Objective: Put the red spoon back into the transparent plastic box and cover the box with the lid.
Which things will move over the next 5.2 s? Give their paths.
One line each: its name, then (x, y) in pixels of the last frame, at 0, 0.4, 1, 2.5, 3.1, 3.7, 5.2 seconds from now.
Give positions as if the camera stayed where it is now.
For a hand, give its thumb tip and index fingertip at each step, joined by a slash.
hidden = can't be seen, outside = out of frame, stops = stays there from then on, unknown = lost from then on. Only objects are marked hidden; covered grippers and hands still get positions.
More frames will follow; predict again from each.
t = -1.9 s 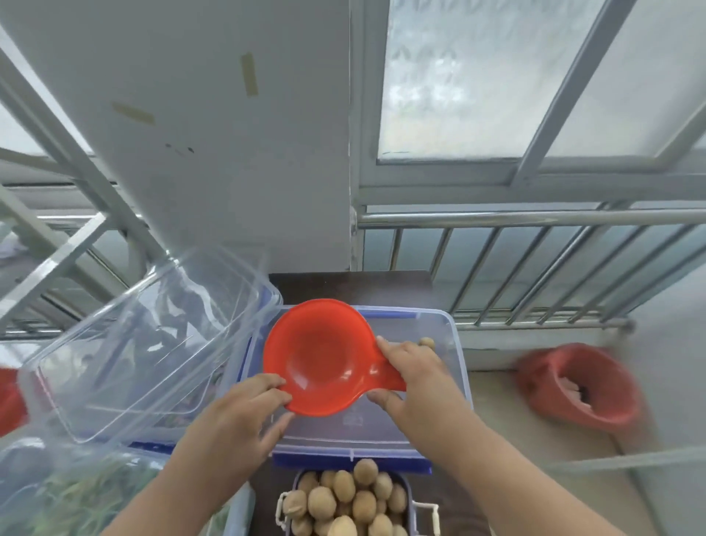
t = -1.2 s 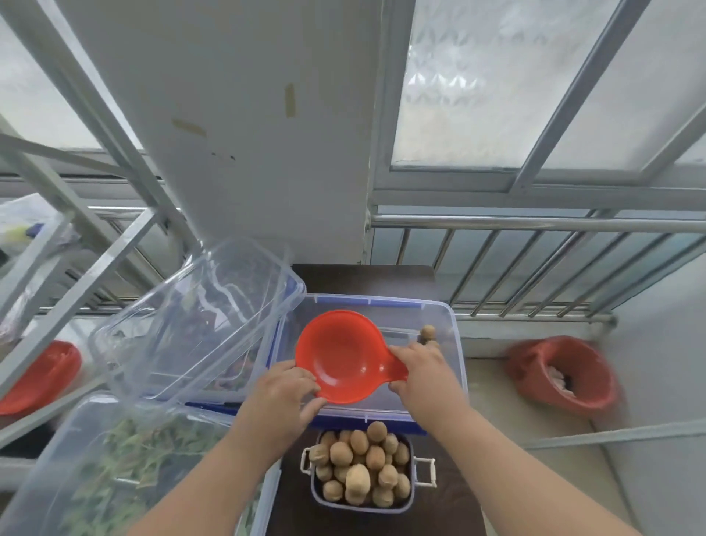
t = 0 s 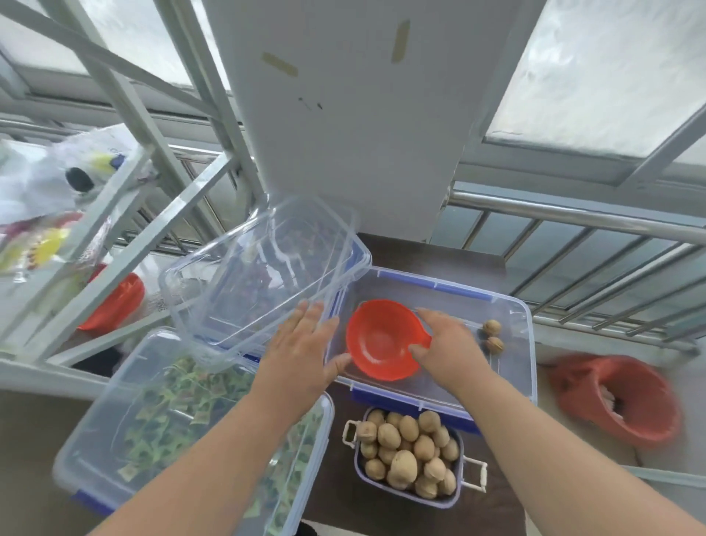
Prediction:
transparent plastic box lid: (265, 279) (259, 267) (240, 236) (440, 243) (550, 179) (569, 89) (508, 242)
left hand: (348, 356)/(334, 318) (251, 322)/(225, 278) (220, 320)/(201, 292) (349, 165)/(314, 52) (399, 124)/outside outside (327, 207)/(306, 151)
right hand: (413, 346)/(414, 313) (311, 307)/(316, 257) (268, 286)/(277, 226) (547, 263)/(674, 134) (473, 431)/(500, 253) (551, 309)/(566, 185) (661, 298)/outside

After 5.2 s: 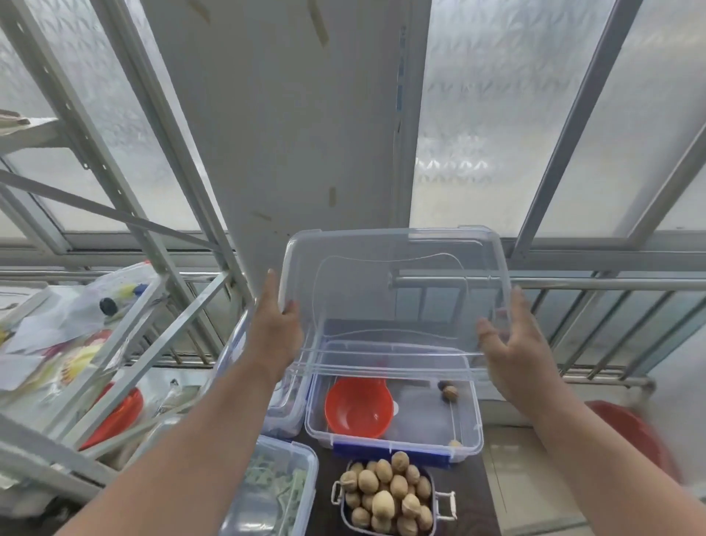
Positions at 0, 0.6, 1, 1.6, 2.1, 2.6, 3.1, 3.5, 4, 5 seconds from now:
transparent plastic box lid: (395, 302) (393, 383) (390, 394) (391, 393) (390, 395) (391, 396) (390, 393) (391, 392) (391, 396) (391, 399)
left hand: (291, 296)/(277, 267) (304, 393)/(304, 372) (309, 405)/(304, 386) (307, 405)/(316, 400) (308, 410)/(317, 396) (315, 412)/(319, 391) (319, 416)/(320, 395) (333, 422)/(330, 398) (363, 342)/(357, 325) (369, 353)/(364, 342)
right hand: (476, 319)/(510, 282) (465, 400)/(484, 373) (458, 413)/(477, 390) (457, 414)/(476, 393) (458, 416)/(476, 396) (458, 415)/(476, 397) (457, 408)/(474, 389) (449, 415)/(478, 410) (418, 338)/(424, 327) (399, 354)/(407, 348)

